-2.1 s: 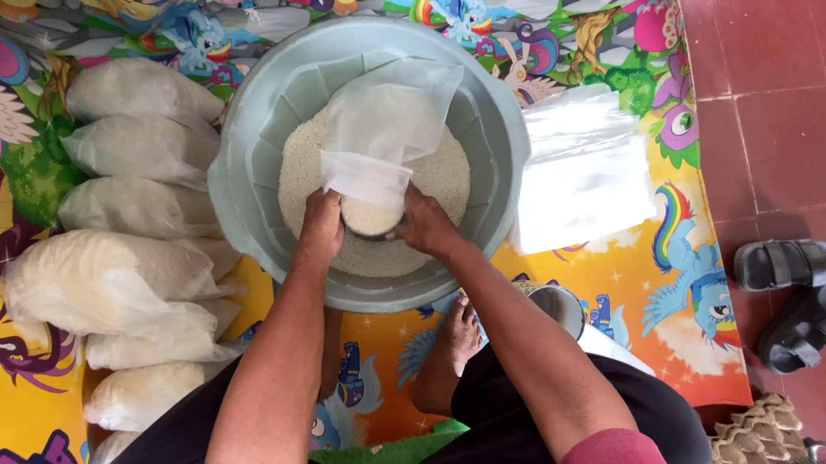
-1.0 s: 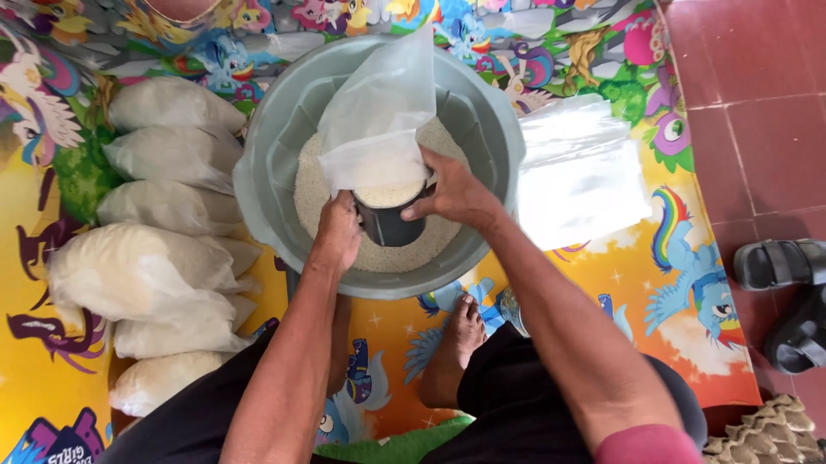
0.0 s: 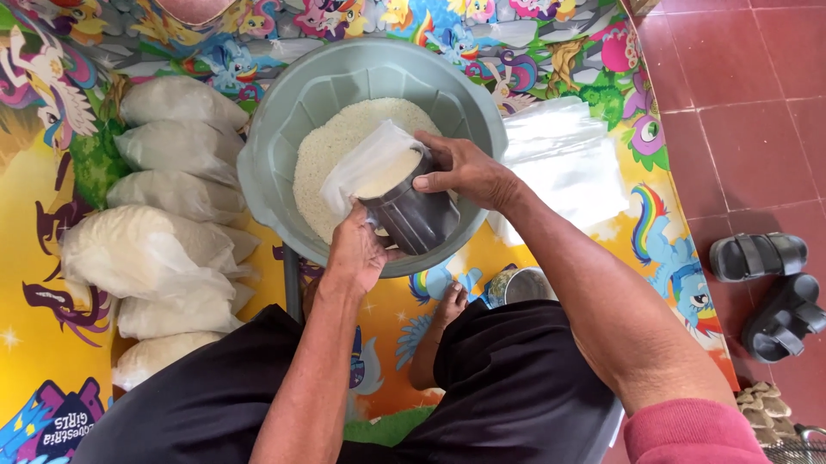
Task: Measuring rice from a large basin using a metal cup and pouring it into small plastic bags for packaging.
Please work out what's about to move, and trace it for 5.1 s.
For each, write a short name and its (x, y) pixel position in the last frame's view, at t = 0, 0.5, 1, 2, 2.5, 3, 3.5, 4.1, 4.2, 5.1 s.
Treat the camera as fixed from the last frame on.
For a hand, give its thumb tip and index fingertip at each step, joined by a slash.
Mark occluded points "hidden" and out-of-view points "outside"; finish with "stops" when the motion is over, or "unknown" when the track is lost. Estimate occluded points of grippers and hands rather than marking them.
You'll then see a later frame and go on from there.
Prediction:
dark metal measuring cup: (410, 206) (410, 201) (419, 195) (411, 184) (414, 179) (432, 153) (446, 152) (423, 150) (421, 151) (424, 130)
left hand: (351, 191)/(390, 193) (339, 187)/(384, 188) (367, 189)/(389, 196) (373, 180)/(385, 185) (359, 183)/(388, 182) (337, 190)/(367, 185) (387, 192)/(409, 188) (364, 179)/(345, 161) (362, 178)/(356, 167) (341, 177)/(336, 170)
right hand: (418, 187)/(412, 133) (409, 183)/(394, 135) (418, 175)/(407, 134) (395, 160)/(430, 176) (407, 159)/(443, 171) (417, 133)/(467, 127) (421, 138)/(469, 131) (392, 138)/(444, 132) (390, 139)/(443, 131) (405, 118)/(455, 97)

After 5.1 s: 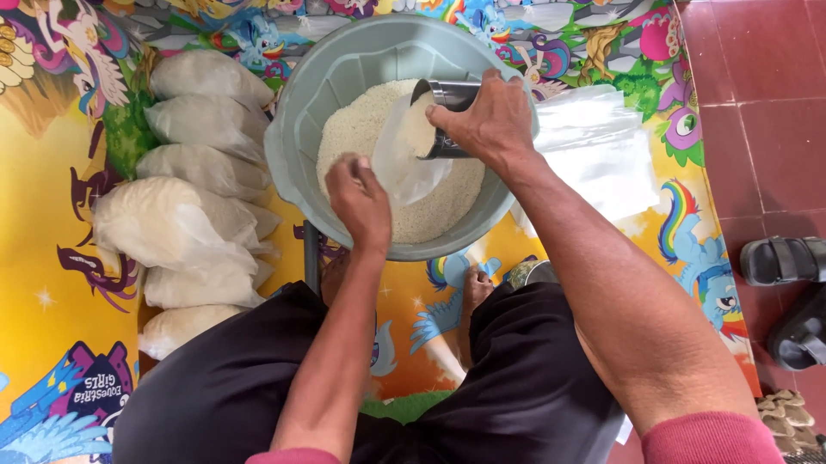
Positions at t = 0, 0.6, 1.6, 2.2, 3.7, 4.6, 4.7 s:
dark metal measuring cup: (448, 119) (452, 118) (452, 113) (463, 101) (473, 101) (480, 84) (478, 83)
left hand: (363, 163)/(358, 156) (442, 180)/(447, 170) (372, 146)/(368, 143) (380, 169)/(353, 166) (395, 203)/(417, 190) (386, 210)/(400, 207) (388, 210)/(400, 206)
right hand: (430, 105)/(482, 85) (435, 107)/(488, 85) (435, 104)/(490, 68) (444, 95)/(497, 61) (456, 107)/(506, 59) (459, 91)/(516, 35) (456, 94)/(512, 36)

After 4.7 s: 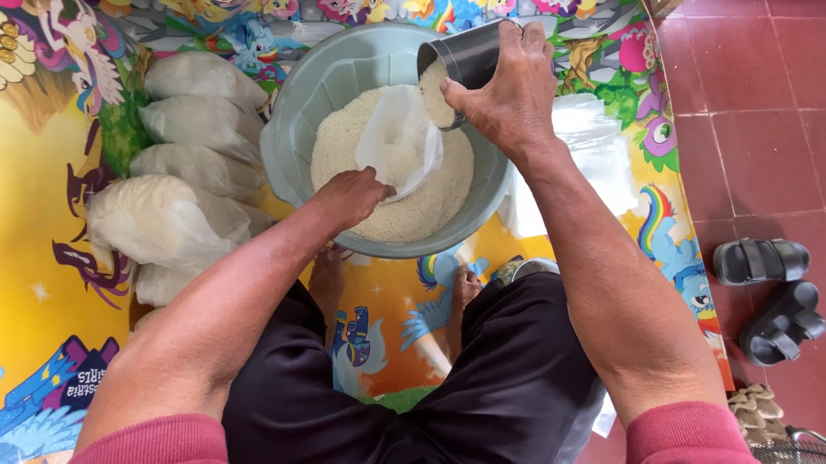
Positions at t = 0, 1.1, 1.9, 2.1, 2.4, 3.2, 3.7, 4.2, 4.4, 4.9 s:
dark metal measuring cup: (465, 70) (461, 61) (449, 61) (451, 57) (448, 57) (443, 52) (442, 52) (442, 48) (452, 43) (441, 47)
left hand: (379, 197)/(391, 194) (357, 193)/(373, 192) (360, 194)/(377, 192) (358, 191)/(379, 188) stops
right hand: (443, 80)/(496, 24) (442, 75)/(490, 18) (433, 81)/(474, 22) (434, 78)/(476, 18) (431, 80)/(472, 18) (427, 80)/(467, 17) (432, 78)/(467, 11) (427, 73)/outside (431, 68)/outside (428, 72)/outside

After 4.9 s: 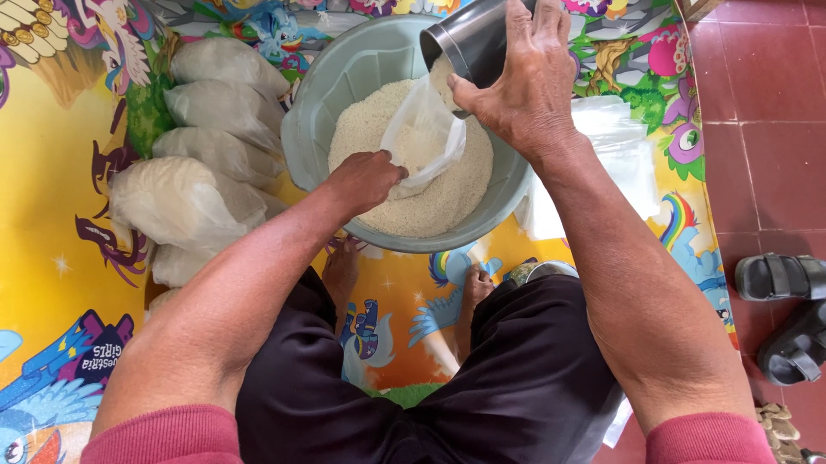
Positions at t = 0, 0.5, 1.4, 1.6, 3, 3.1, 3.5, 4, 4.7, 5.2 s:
dark metal measuring cup: (474, 44) (475, 39) (467, 43) (478, 35) (474, 39) (473, 40) (457, 45) (459, 44) (454, 52) (455, 55)
right hand: (458, 69)/outside (458, 66)/outside (454, 68)/outside (461, 61)/outside (458, 59)/(498, 0) (452, 59)/(496, 2) (445, 69)/(482, 8) (446, 66)/(482, 2) (443, 72)/(472, 5) (452, 78)/(471, 8)

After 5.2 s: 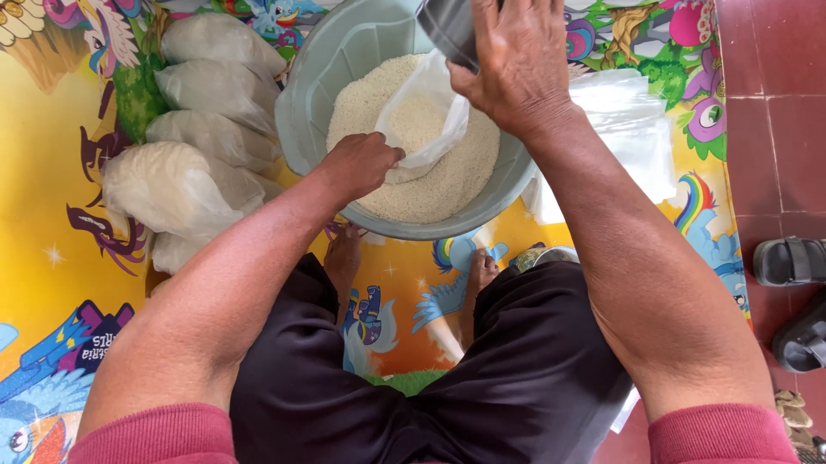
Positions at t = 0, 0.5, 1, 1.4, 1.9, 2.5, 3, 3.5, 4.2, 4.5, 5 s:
dark metal measuring cup: (456, 26) (471, 17) (512, 7) (518, 5) (504, 35) (445, 53) (386, 130) (375, 150) (359, 132) stops
clear plastic bag: (421, 116) (425, 103) (423, 113) (411, 98) (374, 81) stops
green and white enamel mug: (543, 258) (543, 258) (543, 258) (543, 258) (543, 258) (543, 258) (543, 258) (553, 276) (474, 102) (465, 88) (431, 170)
left hand: (375, 165)/(395, 161) (431, 146)/(400, 131) (404, 126)/(403, 123) (386, 73)/(379, 74) (338, 74)/(332, 75) (400, 68)/(405, 72) (333, 142)/(340, 150) (348, 159)/(336, 160) (336, 145)/(334, 164) (335, 152)/(335, 161) (345, 154)/(338, 159)
right hand: (452, 51)/outside (458, 39)/outside (484, 40)/outside (492, 39)/outside (485, 64)/outside (454, 61)/(467, 28) (642, 250)/(649, 271) (570, 301)/(569, 318) (483, 136)/(491, 149) (461, 142)/(467, 147) (440, 195)/(447, 204)

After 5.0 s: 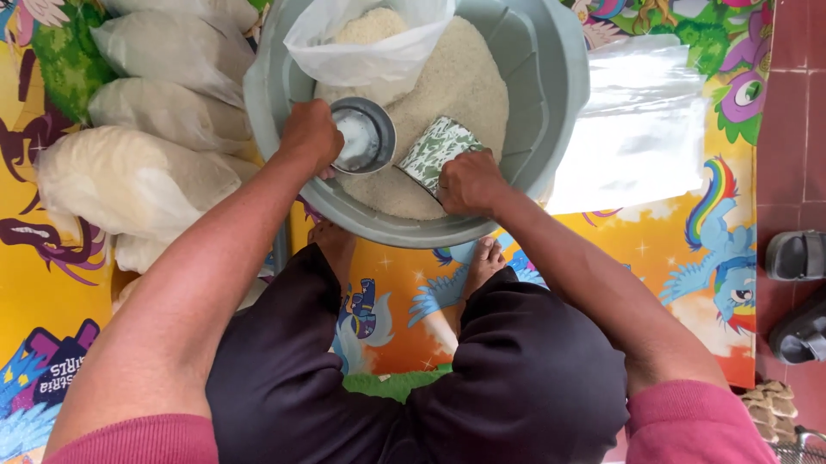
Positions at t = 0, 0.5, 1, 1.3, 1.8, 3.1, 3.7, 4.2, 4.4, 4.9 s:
dark metal measuring cup: (359, 135) (359, 139) (381, 150) (401, 153) (431, 172) (436, 188) stops
green and white enamel mug: (441, 157) (447, 164) (556, 127) (576, 120) (568, 130) (605, 175) (609, 189) (620, 201) (612, 193) (620, 164)
left hand: (340, 140)/(332, 144) (338, 139)/(331, 143) (350, 139)/(350, 141) (372, 150)/(367, 152) (406, 173)/(403, 172) (347, 122)/(338, 117) (314, 206)/(313, 188) (316, 200)/(314, 187) (315, 195)/(313, 179) (300, 207)/(303, 176)
right hand: (450, 185)/(458, 196) (485, 167)/(506, 178) (560, 134)/(579, 155) (576, 128)/(591, 152) (570, 140)/(593, 160) (585, 151)/(599, 163) (589, 146)/(602, 158) (596, 148)/(614, 162) (590, 141)/(609, 160) (605, 114)/(637, 139)

